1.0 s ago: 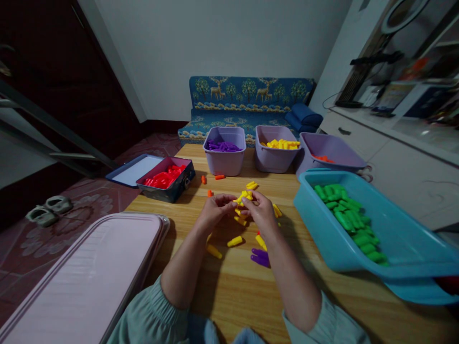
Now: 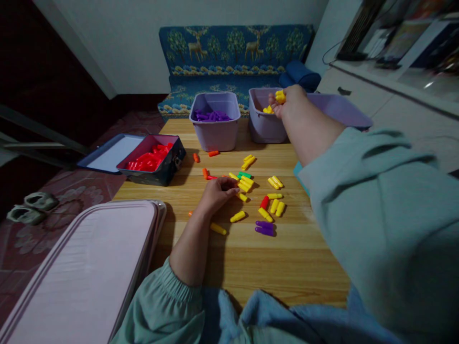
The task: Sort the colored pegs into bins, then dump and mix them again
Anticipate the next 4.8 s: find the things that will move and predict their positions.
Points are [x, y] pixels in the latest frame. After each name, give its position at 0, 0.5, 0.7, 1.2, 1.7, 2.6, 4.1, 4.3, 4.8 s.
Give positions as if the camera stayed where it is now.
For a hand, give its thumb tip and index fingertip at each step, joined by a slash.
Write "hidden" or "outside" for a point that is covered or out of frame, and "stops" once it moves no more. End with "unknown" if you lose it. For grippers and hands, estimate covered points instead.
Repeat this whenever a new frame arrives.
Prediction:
bunch of yellow pegs: [245, 184] [245, 184] [245, 184] [245, 184] [240, 185] [239, 185] [228, 181] [236, 191] [228, 190]
left hand: [240, 191]/[238, 186] [242, 192]/[238, 187] [243, 193]/[238, 187] [242, 193]/[236, 186] [242, 194]/[238, 182] [241, 193]/[236, 184] [239, 175]/[237, 179] [243, 179]/[240, 180] [242, 196]/[239, 185]

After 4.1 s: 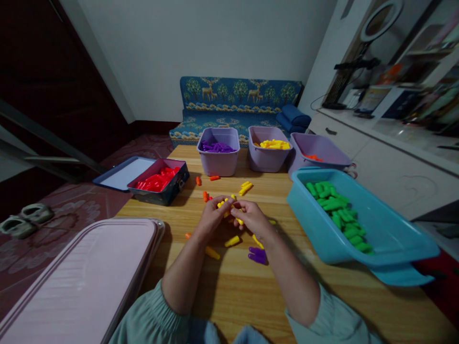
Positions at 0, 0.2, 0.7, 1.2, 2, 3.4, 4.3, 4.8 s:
red peg: [258, 230] [258, 230] [252, 224] [234, 212] hidden hidden hidden hidden
bunch of yellow pegs: [225, 205] [232, 215] [225, 213] [222, 208] [232, 210] [236, 199] [240, 204] [242, 204]
left hand: [235, 200]/[234, 204] [238, 204]/[236, 205] [237, 220]/[235, 209] [229, 209]/[229, 206] [225, 191]/[239, 201] [238, 205]/[236, 197] stops
right hand: [227, 210]/[228, 210] [236, 216]/[236, 210] [256, 229]/[259, 221] [242, 214]/[246, 205] [234, 204]/[234, 196] [236, 206]/[234, 201] [237, 209]/[234, 201] [240, 211]/[236, 203]

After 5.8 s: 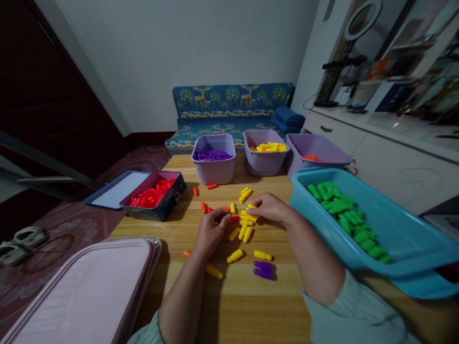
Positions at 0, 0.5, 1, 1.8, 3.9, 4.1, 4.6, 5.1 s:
bunch of yellow pegs: [250, 212] [247, 203] [251, 210] [248, 210] hidden [264, 147] hidden hidden
left hand: [232, 215]/[232, 217] [231, 216]/[232, 215] [231, 217]/[233, 215] [231, 217]/[232, 216] [230, 222]/[234, 215] [228, 220]/[234, 214] [211, 218]/[214, 206] [212, 218]/[217, 212]
right hand: [248, 212]/[252, 215] [246, 206]/[244, 203] [253, 206]/[255, 209] [249, 208]/[250, 206] unknown

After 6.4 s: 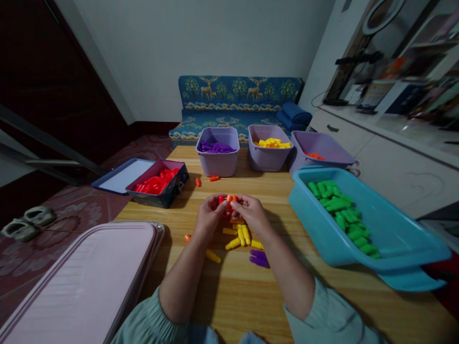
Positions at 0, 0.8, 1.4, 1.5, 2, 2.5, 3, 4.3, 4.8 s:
orange peg: [214, 179] [214, 179] [216, 177] [216, 177] [224, 184] [236, 195] hidden hidden hidden
bunch of orange pegs: [229, 199] [236, 204] [242, 201] [242, 200] [242, 201] [242, 197] [244, 200] hidden hidden
left hand: [230, 201]/[226, 197] [233, 203]/[233, 199] [216, 186]/[222, 180] [217, 187]/[222, 182] [217, 187]/[222, 185] [239, 195]/[232, 195] [237, 198]/[235, 199] [229, 205]/[234, 200] [228, 205]/[234, 201]
right hand: [229, 202]/[230, 201] [233, 211]/[231, 212] [239, 203]/[239, 205] [239, 203]/[239, 206] [239, 204]/[239, 205] [240, 201]/[239, 201] [234, 202]/[235, 201] unknown

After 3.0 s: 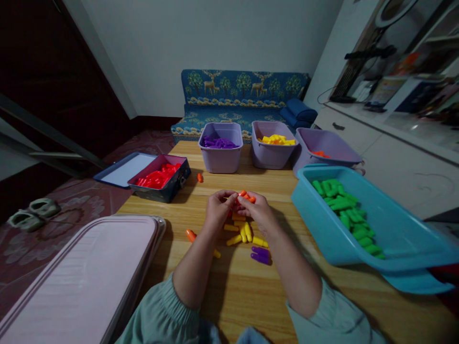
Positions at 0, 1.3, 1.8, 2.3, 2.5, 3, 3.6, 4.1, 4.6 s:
pair of purple pegs: [261, 255] [261, 255] [261, 255] [261, 255] [261, 255] [252, 236] [241, 215] stops
orange peg: [200, 177] [200, 177] [200, 177] [200, 177] [200, 177] [200, 177] [200, 177] [207, 176] [188, 218]
bunch of yellow pegs: [245, 229] [245, 229] [245, 229] [245, 229] [245, 229] [240, 219] [233, 208] stops
left hand: [239, 194]/[238, 195] [231, 201]/[236, 196] [231, 202]/[237, 197] [231, 202]/[237, 197] [231, 202]/[236, 197] [229, 202]/[236, 197] [221, 192]/[221, 185] [212, 187]/[212, 185] [193, 238]/[191, 225]

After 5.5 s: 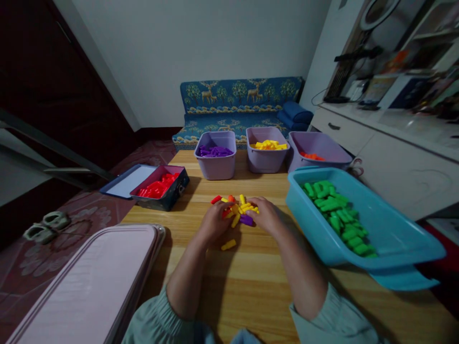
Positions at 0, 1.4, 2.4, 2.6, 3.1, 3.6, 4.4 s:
bunch of yellow pegs: [242, 206] [232, 211] [225, 201] [220, 200] [224, 200] [228, 207] [231, 205]
left hand: [229, 219]/[235, 204] [225, 201]/[223, 196] [223, 201]/[226, 193] [223, 200]/[226, 195] [222, 198]/[230, 194] [222, 201]/[228, 189] [222, 196]/[225, 190]
right hand: [248, 212]/[245, 202] [235, 215]/[232, 211] [232, 203]/[228, 192] [228, 206]/[221, 196] [221, 212]/[225, 192] [226, 211]/[225, 207] [227, 206]/[226, 204]

